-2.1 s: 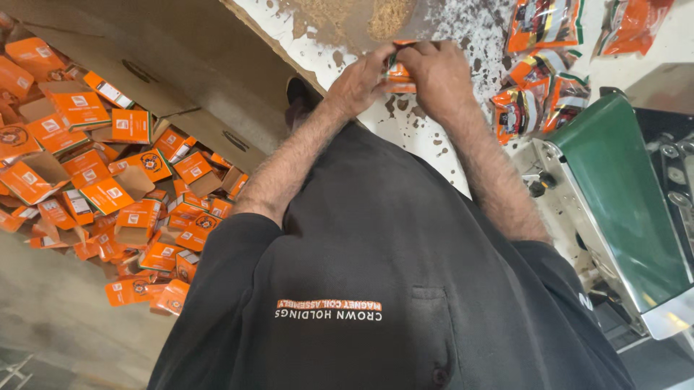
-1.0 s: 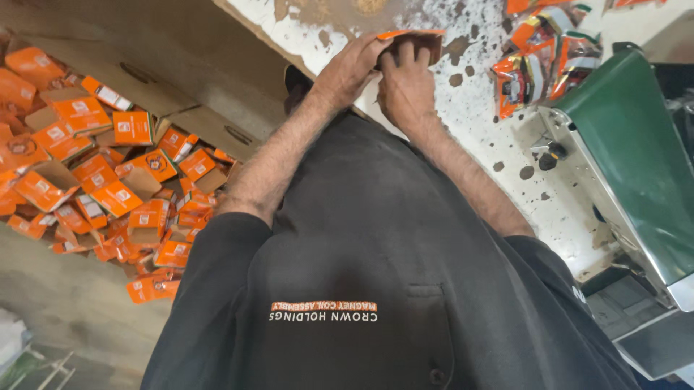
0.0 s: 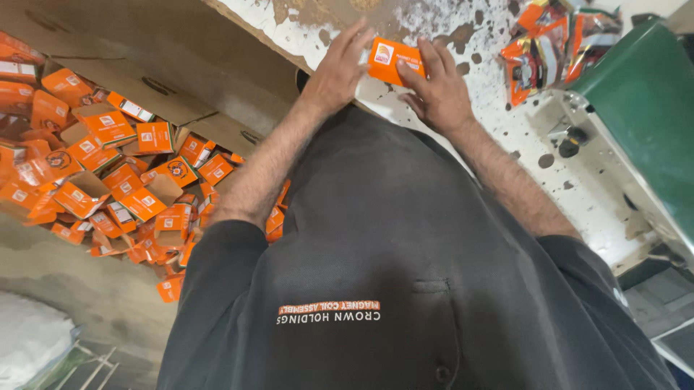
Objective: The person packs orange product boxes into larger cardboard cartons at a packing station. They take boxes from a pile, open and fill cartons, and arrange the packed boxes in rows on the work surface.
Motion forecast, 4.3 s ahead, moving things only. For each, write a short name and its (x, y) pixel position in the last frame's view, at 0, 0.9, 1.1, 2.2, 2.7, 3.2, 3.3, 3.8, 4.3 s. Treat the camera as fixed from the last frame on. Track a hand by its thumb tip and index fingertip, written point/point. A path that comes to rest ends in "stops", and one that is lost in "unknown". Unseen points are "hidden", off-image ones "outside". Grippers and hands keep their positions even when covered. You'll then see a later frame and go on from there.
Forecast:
orange product box: (396, 62) (384, 58) (387, 57) outside outside outside outside outside hidden
orange product box: hidden hidden hidden outside (358, 54) (376, 81) (369, 83) (339, 51) (393, 41)
orange plastic product pouch: outside outside outside outside outside outside outside outside (424, 5)
left hand: (363, 70)/(369, 32) (375, 79)/(382, 65) (378, 85)/(387, 74) (247, 145)/(241, 132) (348, 52)/(335, 24) (359, 62)/(352, 28) (352, 65)/(325, 27) (325, 70)/(303, 37) (381, 50)/(386, 9)
right hand: (404, 97)/(399, 64) (403, 80)/(413, 31) (407, 77)/(406, 38) outside (372, 52)/(395, 24) (399, 18)/outside outside outside (421, 32)/outside

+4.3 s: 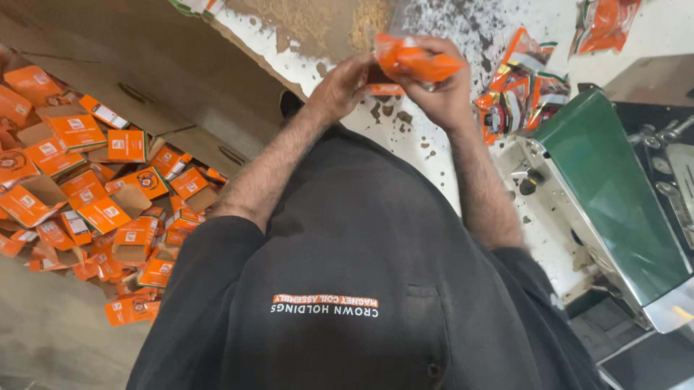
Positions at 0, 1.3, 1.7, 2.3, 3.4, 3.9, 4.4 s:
orange product box: (382, 82) (396, 85) (380, 87) (372, 93) (390, 52) hidden hidden
orange product box: outside outside outside outside outside outside (400, 39)
orange plastic product pouch: (418, 61) (375, 87) (374, 96) hidden hidden hidden hidden
left hand: (370, 88)/(379, 55) (361, 98)/(371, 72) (356, 105)/(359, 78) (357, 103)/(368, 64) (319, 95)/(316, 66) (244, 167)/(236, 155) (303, 105)/(297, 78)
right hand: (408, 78)/(429, 47) (379, 120)/(376, 89) (397, 96)/(400, 67) (370, 116)/(382, 80) (394, 51)/(409, 22) unknown

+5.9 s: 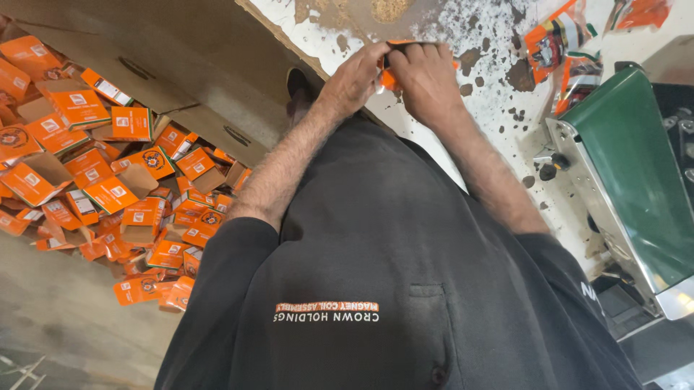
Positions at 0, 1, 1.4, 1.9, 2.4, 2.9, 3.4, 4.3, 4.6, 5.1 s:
orange product box: (407, 63) (410, 80) (403, 80) (394, 80) (391, 75) (387, 78) (388, 77) hidden hidden hidden
orange product box: hidden hidden hidden hidden hidden hidden hidden outside (363, 37) (327, 77)
orange plastic product pouch: (390, 76) (399, 82) (402, 84) hidden hidden hidden hidden hidden hidden hidden
orange plastic product pouch: (556, 38) (556, 38) (556, 38) (556, 38) (556, 38) (556, 38) (556, 38) (556, 38) (556, 38) (541, 40)
left hand: (382, 79)/(388, 47) (375, 92)/(387, 64) (374, 94)/(374, 61) (367, 83)/(372, 67) (383, 92)/(396, 50) (375, 90)/(379, 71) (366, 93)/(383, 77) (268, 122)/(261, 108) (327, 62)/(314, 34) (317, 75)/(299, 35)
right hand: (402, 76)/(398, 61) (391, 110)/(387, 82) (443, 97)/(449, 72) (411, 104)/(399, 79) (386, 97)/(406, 54) (388, 100)/(404, 59) (394, 97)/(401, 62) outside (364, 88)/(380, 19) (522, 35)/(585, 23)

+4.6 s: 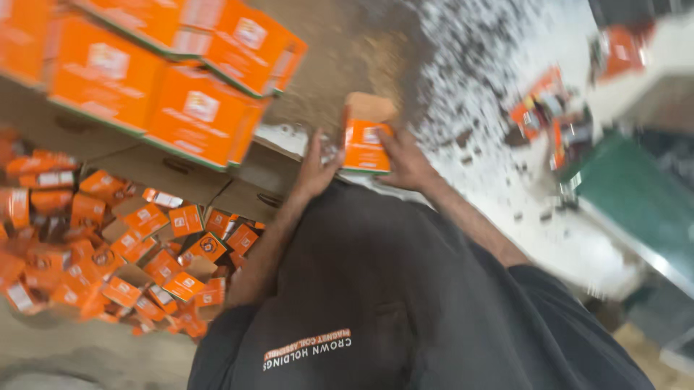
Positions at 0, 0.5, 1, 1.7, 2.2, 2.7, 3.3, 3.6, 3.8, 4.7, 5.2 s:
orange product box: (368, 135) (335, 166) (399, 128) (410, 139) (420, 143) (399, 149) (390, 145) (390, 150) (386, 142) (404, 133) (277, 19)
orange plastic product pouch: (539, 105) (529, 95) (475, 135) (401, 156) (400, 159) (399, 162) hidden hidden hidden hidden hidden
left hand: (341, 157)/(325, 134) (335, 175)/(314, 145) (386, 157)/(377, 128) (395, 165)/(387, 146) (393, 170)/(394, 154) (380, 178)/(369, 158) (376, 165)/(378, 153) (377, 174)/(375, 146) (384, 166)/(388, 138) (381, 175)/(388, 158) (245, 154)/(204, 134)
right hand: (377, 174)/(379, 121) (510, 95)/(566, 80) (482, 158)/(476, 123) (411, 169)/(405, 156) (397, 192)/(400, 166) (440, 158)/(436, 139) (415, 171)/(396, 155) (401, 185)/(398, 161) (393, 168)/(401, 137) (416, 145)/(419, 116) (286, 3)/outside

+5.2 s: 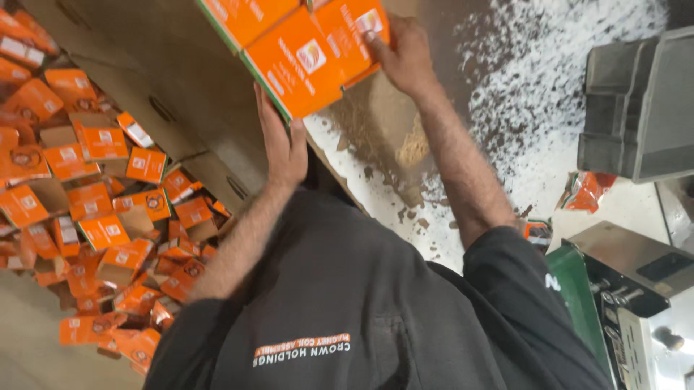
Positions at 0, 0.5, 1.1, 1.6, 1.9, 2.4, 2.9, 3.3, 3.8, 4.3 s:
orange product box: (356, 35) outside stops
orange product box: hidden hidden (361, 174) (370, 174) (403, 167) (416, 177) (418, 186) (410, 182) (402, 185) (389, 183)
orange plastic product pouch: (537, 233) (537, 233) (537, 233) (525, 226) (466, 221) (412, 215) (420, 211) (402, 205) hidden hidden
left hand: (294, 118)/(261, 83) (301, 195)/(307, 188) (356, 176)/(349, 138) (366, 202)/(366, 172) (387, 192)/(401, 164) (390, 193)/(402, 173) (390, 203)/(404, 186) (382, 199)/(398, 184) (383, 196)/(392, 184) (382, 202)/(401, 179)

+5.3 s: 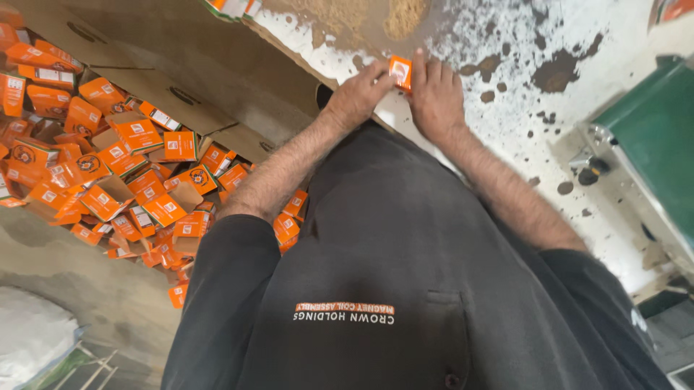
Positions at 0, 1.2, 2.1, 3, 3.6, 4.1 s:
orange product box: (401, 73) outside outside outside outside hidden
orange product box: hidden hidden outside (313, 105) (416, 43) (421, 48)
orange plastic product pouch: (677, 11) (677, 11) (677, 11) outside (504, 28) (423, 45)
left hand: (380, 91)/(391, 77) outside (311, 87)/(306, 66) (302, 104)/(276, 78) (401, 66)/(393, 24) (401, 69)/(400, 34)
right hand: (409, 99)/(421, 51) outside outside outside (515, 44)/(529, 0) (434, 58)/(433, 33)

